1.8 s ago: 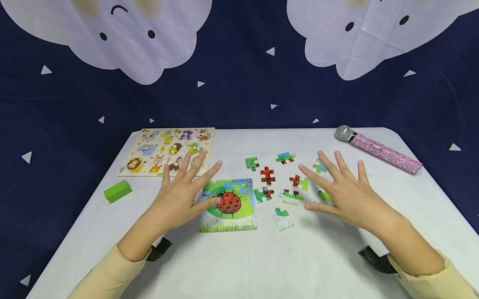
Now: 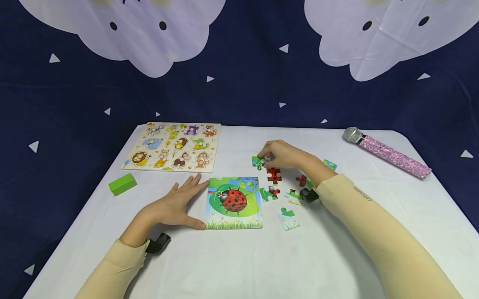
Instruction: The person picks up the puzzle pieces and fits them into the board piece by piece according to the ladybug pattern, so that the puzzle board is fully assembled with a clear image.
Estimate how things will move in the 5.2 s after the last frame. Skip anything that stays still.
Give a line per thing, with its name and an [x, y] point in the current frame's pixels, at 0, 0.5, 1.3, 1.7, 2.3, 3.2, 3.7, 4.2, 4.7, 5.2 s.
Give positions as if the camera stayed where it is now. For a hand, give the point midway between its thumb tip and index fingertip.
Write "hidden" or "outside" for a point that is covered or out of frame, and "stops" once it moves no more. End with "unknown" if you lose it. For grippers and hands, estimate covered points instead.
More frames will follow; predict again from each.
green corner puzzle piece with antennae: [258, 162] [259, 162] [241, 177] [234, 183] [227, 187] [222, 187] stops
right hand: [262, 163] [262, 163] [246, 177] [238, 182] [231, 188] [223, 189] [222, 189] [222, 190] [235, 177] [263, 162]

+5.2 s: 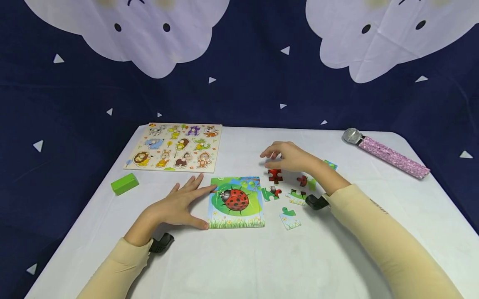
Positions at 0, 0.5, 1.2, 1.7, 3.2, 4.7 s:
blue, green and red edge puzzle piece: [292, 157] [292, 156] [293, 158] [293, 158] [289, 160] [249, 181]
right hand: [264, 162] [286, 158] [292, 159] [292, 160] [291, 164] [250, 184]

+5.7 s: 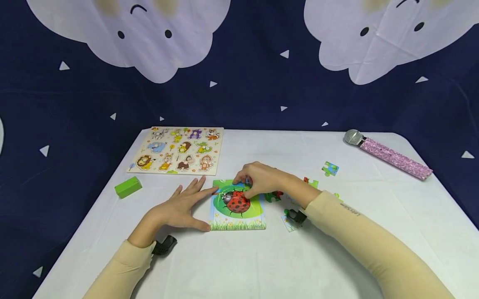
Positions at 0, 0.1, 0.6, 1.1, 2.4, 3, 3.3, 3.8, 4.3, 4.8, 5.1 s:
right hand: [239, 192] [238, 192] [238, 192] [238, 192] [237, 192] [237, 190] [247, 178] [275, 165] [303, 159] [324, 163] [328, 168]

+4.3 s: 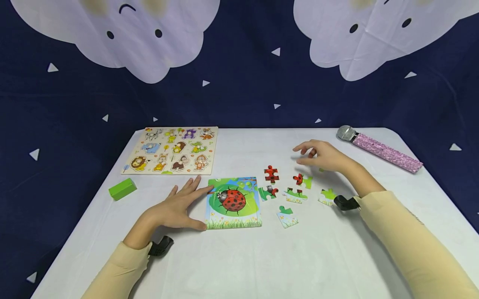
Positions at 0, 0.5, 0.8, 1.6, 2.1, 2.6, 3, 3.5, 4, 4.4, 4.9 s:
blue and green corner puzzle piece: [323, 169] [324, 162] [325, 163] [324, 165] [323, 166] [311, 160] [298, 161] [279, 166] [259, 177] [251, 183] [247, 185]
right hand: [297, 156] [318, 160] [322, 164] [323, 166] [323, 166] [312, 161] [299, 162] [280, 168] [261, 178] [252, 184] [247, 188]

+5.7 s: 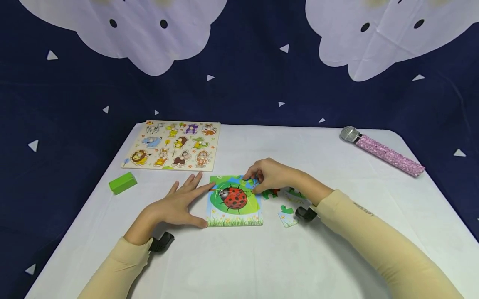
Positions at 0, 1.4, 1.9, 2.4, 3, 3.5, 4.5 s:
right hand: [249, 189] [248, 188] [236, 192] [230, 193] [253, 175] [275, 174] [273, 193]

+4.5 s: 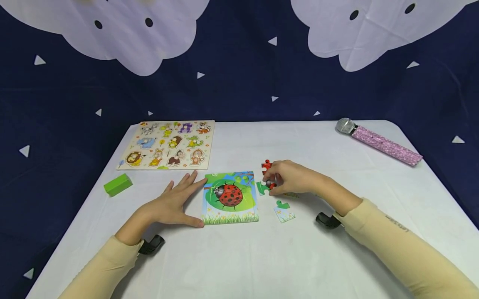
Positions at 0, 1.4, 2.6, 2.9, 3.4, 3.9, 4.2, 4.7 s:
green puzzle piece with ladybug face: [266, 187] [267, 189] [240, 190] [234, 193] [223, 195] [217, 197] stops
right hand: [268, 189] [269, 191] [242, 192] [236, 195] [225, 197] [218, 199] stops

